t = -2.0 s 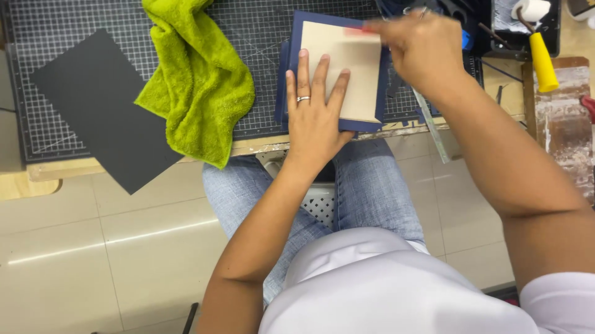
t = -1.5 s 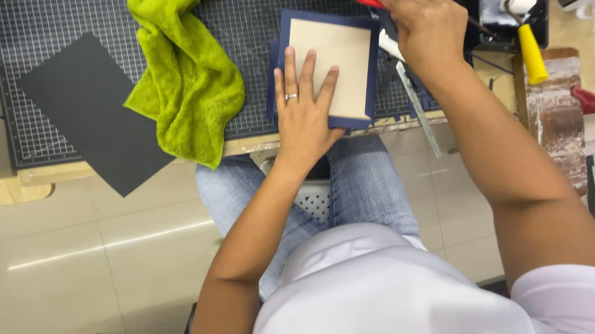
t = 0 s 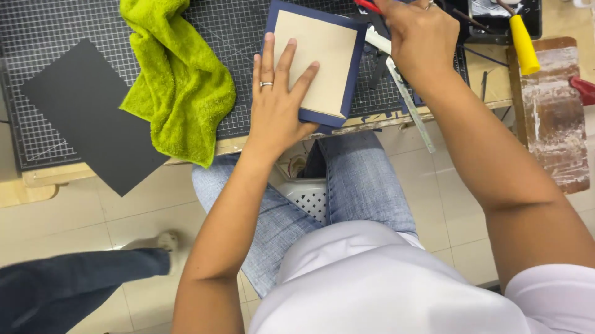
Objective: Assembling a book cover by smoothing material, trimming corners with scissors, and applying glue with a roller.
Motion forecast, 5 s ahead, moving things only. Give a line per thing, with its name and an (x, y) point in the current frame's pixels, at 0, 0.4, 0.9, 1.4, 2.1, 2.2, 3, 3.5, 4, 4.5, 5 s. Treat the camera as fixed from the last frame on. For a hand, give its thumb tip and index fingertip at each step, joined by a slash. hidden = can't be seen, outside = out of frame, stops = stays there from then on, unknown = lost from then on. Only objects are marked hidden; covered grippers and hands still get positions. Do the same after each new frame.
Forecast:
navy-wrapped box with cream panel: (311, 63) (314, 63) (315, 67) (292, 83) (285, 78) (286, 70) stops
red plastic squeegee: (368, 6) (358, 20) (359, 50) (376, 60) (351, 87) (343, 69) (369, 86) (328, 6) (337, 17) (336, 6) outside
left hand: (318, 126)/(316, 64) (319, 129)/(317, 65) (318, 131)/(317, 66) (265, 154)/(281, 74) (306, 69)/(289, 35) (306, 67)/(290, 33) (311, 50)/(293, 37) (313, 55)/(295, 37) (305, 42)/(294, 34) stops
right hand: (402, 21)/(378, 6) (392, 37)/(369, 12) (393, 54)/(366, 35) (381, 73)/(371, 51) (356, 83)/(342, 68) (352, 74)/(340, 56) (370, 95)/(361, 69) (336, 13)/outside (340, 26)/outside (341, 16)/outside (341, 4)/outside

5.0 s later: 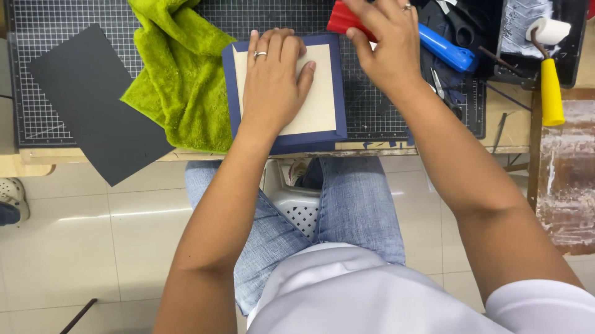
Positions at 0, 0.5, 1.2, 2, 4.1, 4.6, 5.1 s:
red plastic squeegee: (347, 20) (348, 22) (347, 45) (344, 36) (358, 119) (356, 89) (354, 59)
right hand: (352, 29)/outside (357, 29)/(348, 5) (347, 53)/(342, 20) (349, 36)/(354, 37) (360, 125)/(355, 101) unknown

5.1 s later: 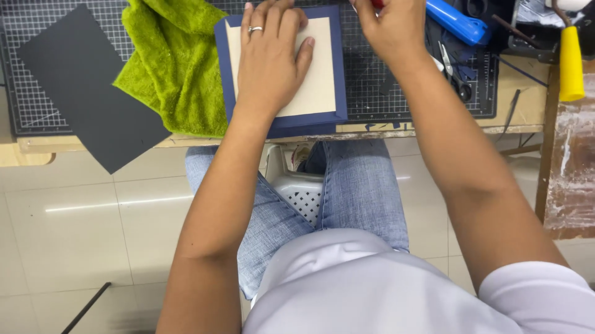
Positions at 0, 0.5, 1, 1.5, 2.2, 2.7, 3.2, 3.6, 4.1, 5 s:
red plastic squeegee: (352, 34) (350, 1) (359, 101) (356, 72) (353, 29) (359, 110) (364, 13) (379, 35) (356, 2) (329, 32)

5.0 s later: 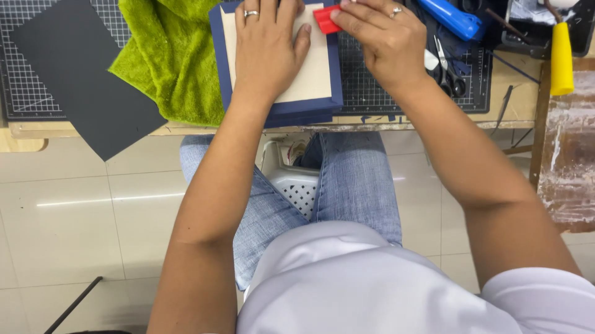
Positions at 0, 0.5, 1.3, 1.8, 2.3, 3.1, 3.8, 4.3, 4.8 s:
red plastic squeegee: (328, 19) (379, 78) (397, 97) (364, 65) (364, 68) (359, 38) (364, 63) (360, 37) (363, 61)
right hand: (359, 22)/(335, 18) (384, 86)/(378, 70) (387, 99)/(403, 77) (352, 59)/(361, 55) (350, 61)/(361, 57) (347, 37)/(364, 31) (348, 59)/(360, 56) (348, 32)/(368, 13) (348, 57)/(362, 57)

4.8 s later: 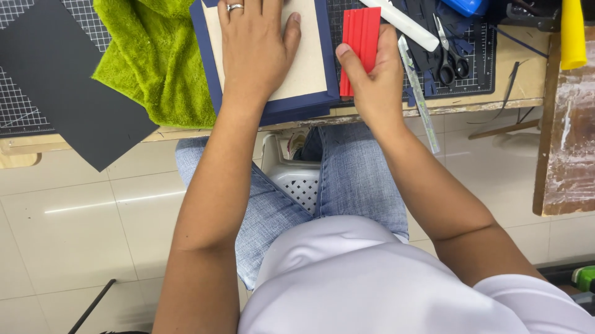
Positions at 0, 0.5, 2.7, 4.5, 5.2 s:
red plastic squeegee: (360, 49) (355, 16) hidden outside outside
right hand: (343, 46)/(359, 45) (342, 0)/outside unknown

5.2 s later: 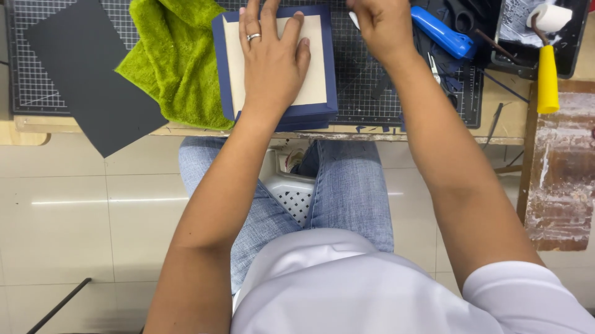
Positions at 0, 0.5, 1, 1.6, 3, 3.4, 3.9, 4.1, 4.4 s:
navy-wrapped box with cream panel: (275, 63) (277, 61) (305, 71) (294, 60) (291, 61) (282, 75) stops
red plastic squeegee: (349, 10) (338, 10) (384, 87) (364, 94) (345, 147) (366, 92) stops
yellow-handled glue roller: (547, 57) (547, 57) (547, 57) (547, 57) (547, 57) (547, 57) (556, 50) (553, 32) (551, 44)
green towel: (177, 58) (177, 58) (196, 43) (200, 24) stops
left hand: (305, 40)/(299, 16) (236, 68)/(217, 72) (334, 18)/(338, 23) (316, 55)/(314, 30) (315, 46)/(312, 23) (303, 57)/(300, 40) (353, 82)/(332, 30) (353, 80)/(343, 30) (352, 77)/(340, 31)

